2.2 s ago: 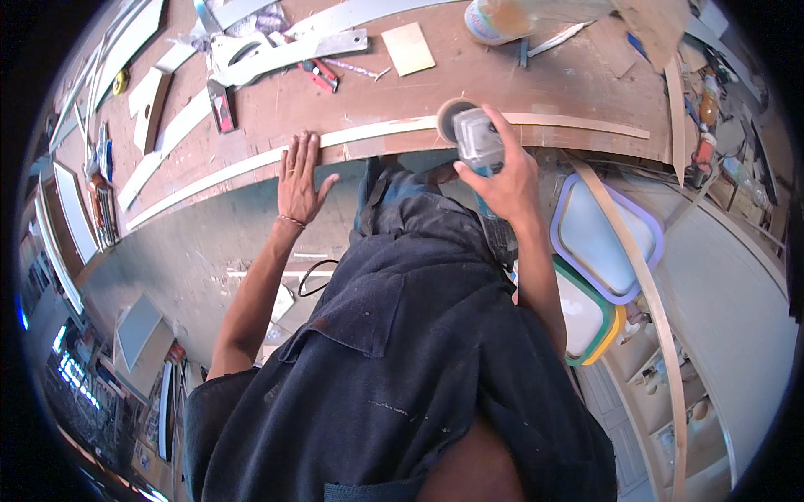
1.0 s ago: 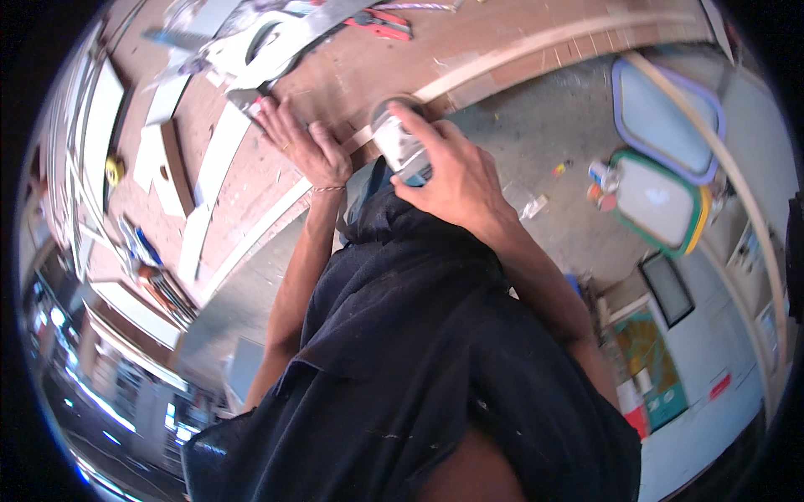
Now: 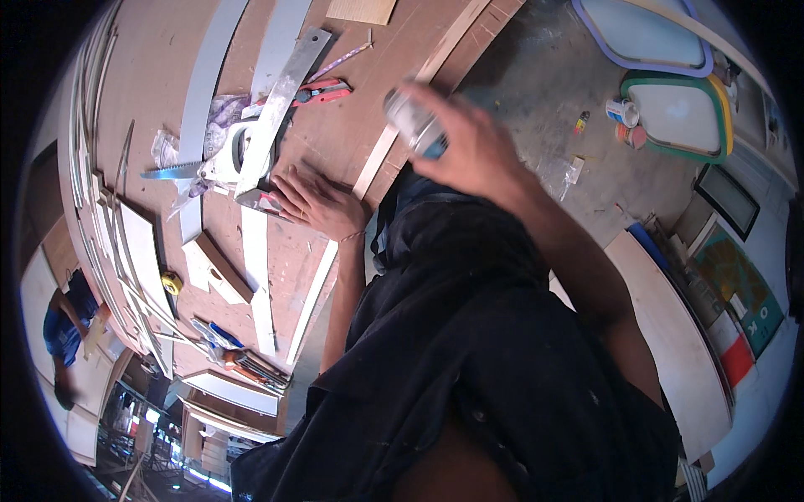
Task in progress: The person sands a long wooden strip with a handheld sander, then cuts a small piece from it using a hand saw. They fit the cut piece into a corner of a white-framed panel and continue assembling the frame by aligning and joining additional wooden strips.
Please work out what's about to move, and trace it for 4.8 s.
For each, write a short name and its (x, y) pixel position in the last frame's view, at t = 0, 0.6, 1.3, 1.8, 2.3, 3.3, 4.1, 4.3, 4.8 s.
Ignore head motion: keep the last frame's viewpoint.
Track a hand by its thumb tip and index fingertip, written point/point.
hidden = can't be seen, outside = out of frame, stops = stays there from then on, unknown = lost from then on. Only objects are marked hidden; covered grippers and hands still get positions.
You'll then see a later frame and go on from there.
teal handheld disc sander: (425, 134) (407, 128) (443, 69) outside outside outside outside outside outside
long thin wooden strip: (369, 169) (361, 174) (360, 163) (384, 138) (400, 103) (409, 103) (421, 99) (418, 100) (422, 90)
left hand: (320, 176)/(289, 166) (317, 176)/(288, 168) (318, 179)/(281, 176) (316, 182)/(279, 180) (314, 188)/(276, 190) (435, 83)/(425, 55) (391, 46)/(353, 33) stops
right hand: (422, 154)/(408, 87) (409, 153)/(393, 88) (435, 115)/(417, 45) outside outside outside outside outside (521, 2)/outside

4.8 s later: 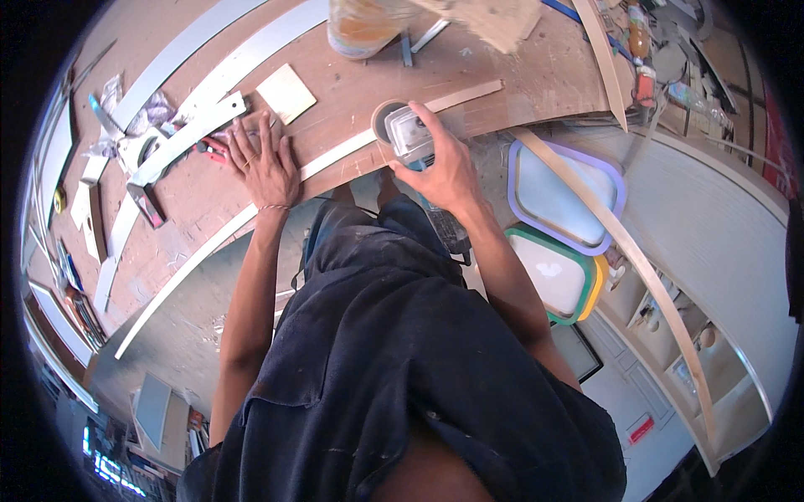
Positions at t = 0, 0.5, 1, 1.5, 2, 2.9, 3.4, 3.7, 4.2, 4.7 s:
teal handheld disc sander: (417, 153) (537, 134) (551, 156) (554, 134) (571, 65) (557, 61) (545, 95) stops
long thin wooden strip: (301, 173) (297, 172) (244, 190) (244, 190) (244, 190) (225, 203) (205, 224) (211, 291) (207, 359) (176, 364)
left hand: (286, 138)/(268, 112) (284, 138)/(266, 114) (367, 137)/(351, 111) (535, 184)/(529, 164) (468, 129)/(467, 85) (196, 248)/(184, 232) (184, 272)/(178, 264) (193, 327)/(184, 324) (193, 395)/(185, 394) (198, 394)/(187, 392)
right hand: (402, 160)/(424, 102) (541, 102)/(577, 92) (583, 167)/(556, 128) (579, 129)/(543, 106) (543, 60)/(548, 67) (526, 73)/(571, 78) (296, 210)/(274, 178) (250, 309)/(255, 288) (311, 348)/(302, 348) (226, 383)/(209, 372)

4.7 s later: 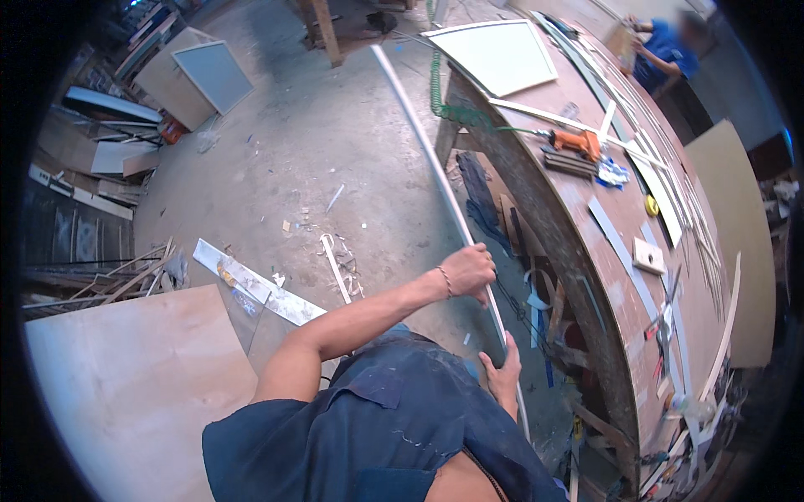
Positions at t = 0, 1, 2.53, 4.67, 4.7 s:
long thin wooden strip: (475, 257) (459, 177) (479, 145) (506, 206) (506, 206)
left hand: (479, 306)/(476, 281) (452, 132)/(450, 130) (465, 82)/(476, 76) (421, 60)/(430, 58) (420, 60)/(429, 58)
right hand: (486, 356)/(511, 337) (501, 284)/(502, 284) (575, 200)/(582, 214) (634, 166)/(636, 165) (614, 154)/(617, 155)

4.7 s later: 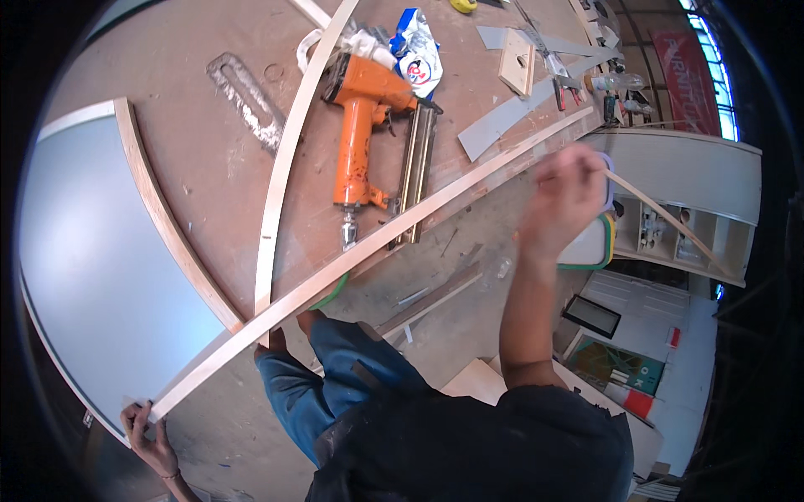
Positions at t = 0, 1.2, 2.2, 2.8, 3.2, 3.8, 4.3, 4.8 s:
long thin wooden strip: (377, 241) (449, 175) (422, 159) (406, 174) (421, 213) (433, 205) (428, 182) (382, 211)
purple pencil: hidden hidden hidden hidden hidden hidden (630, 93) (454, 177)
left hand: (159, 418)/(145, 404) (235, 319)/(220, 303) (199, 353)/(191, 346) (190, 354)/(181, 367) (202, 366)/(197, 373) (220, 363)/(209, 352) (219, 357)/(211, 349) (231, 331)/(219, 312)
right hand: (553, 161)/(557, 157) (243, 313)/(234, 305) (550, 108)/(550, 100) (541, 81)/(546, 77) (571, 80)/(570, 79) (591, 95)/(592, 96) (622, 93)/(620, 94) (411, 171)/(395, 159)

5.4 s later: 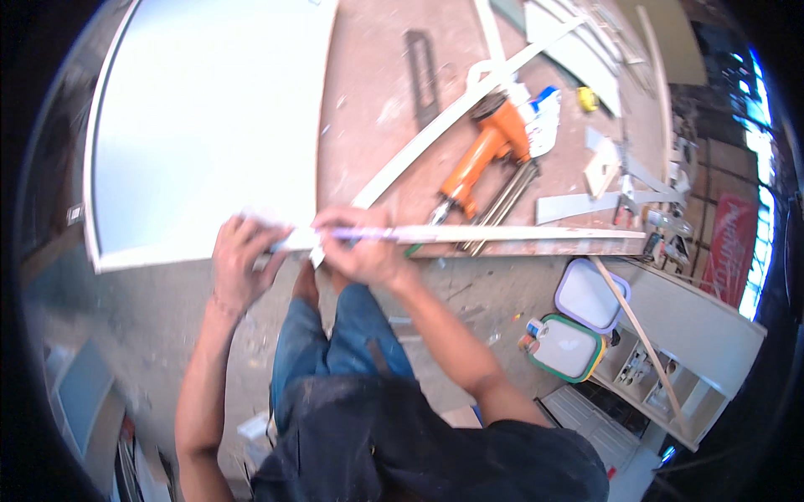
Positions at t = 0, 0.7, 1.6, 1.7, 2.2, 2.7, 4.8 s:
long thin wooden strip: (465, 233) (400, 236) (390, 240) (389, 240) (389, 242) (421, 236) (483, 211)
purple pencil: (361, 233) (387, 228) (379, 229) (378, 229) (382, 235) (389, 217) hidden
left hand: (281, 251)/(288, 227) (290, 251)/(293, 229) (291, 243)/(300, 223) (291, 242)/(300, 222) (291, 242)/(301, 220) (293, 243)/(297, 221) (222, 263)/(211, 255)
right hand: (322, 233)/(317, 226) (331, 224)/(328, 221) (325, 226)/(321, 223) (325, 226)/(321, 224) (329, 236)/(323, 233) (339, 213)/(330, 210) (732, 368)/(741, 383)

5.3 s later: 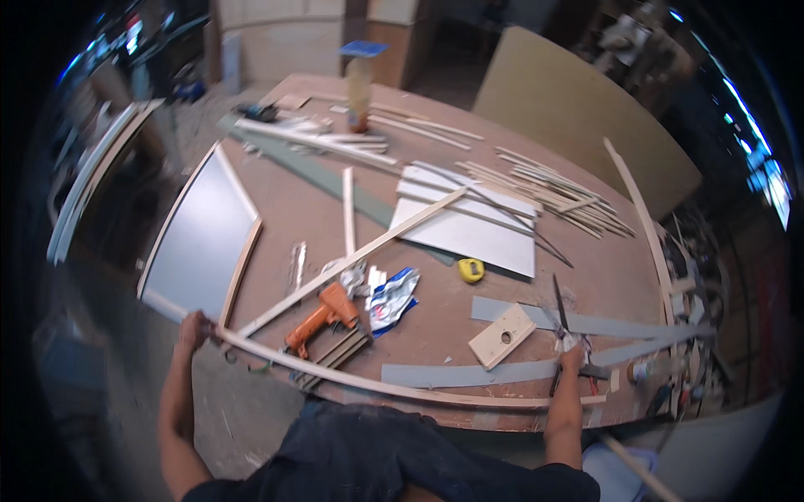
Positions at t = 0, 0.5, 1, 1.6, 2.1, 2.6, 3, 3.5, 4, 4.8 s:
long thin wooden strip: (383, 388) (339, 368) (336, 364) (279, 351) (263, 341) (259, 340) (254, 339) (257, 340) (265, 341) (267, 340)
white-handled hand saw: (567, 333) (569, 318) (541, 308) (292, 371) (251, 390) (256, 393) (256, 392) (254, 395) stops
left hand: (212, 330)/(206, 323) (221, 334)/(219, 322) (222, 332)/(219, 320) (233, 339)/(234, 324) (235, 333)/(238, 319) stops
right hand: (563, 354)/(579, 342) (576, 330)/(587, 322) (567, 305)/(584, 299) (281, 414)/(295, 409) (218, 419)/(234, 410) (216, 419)/(233, 412) (216, 418)/(232, 412) (218, 421)/(230, 412) stops

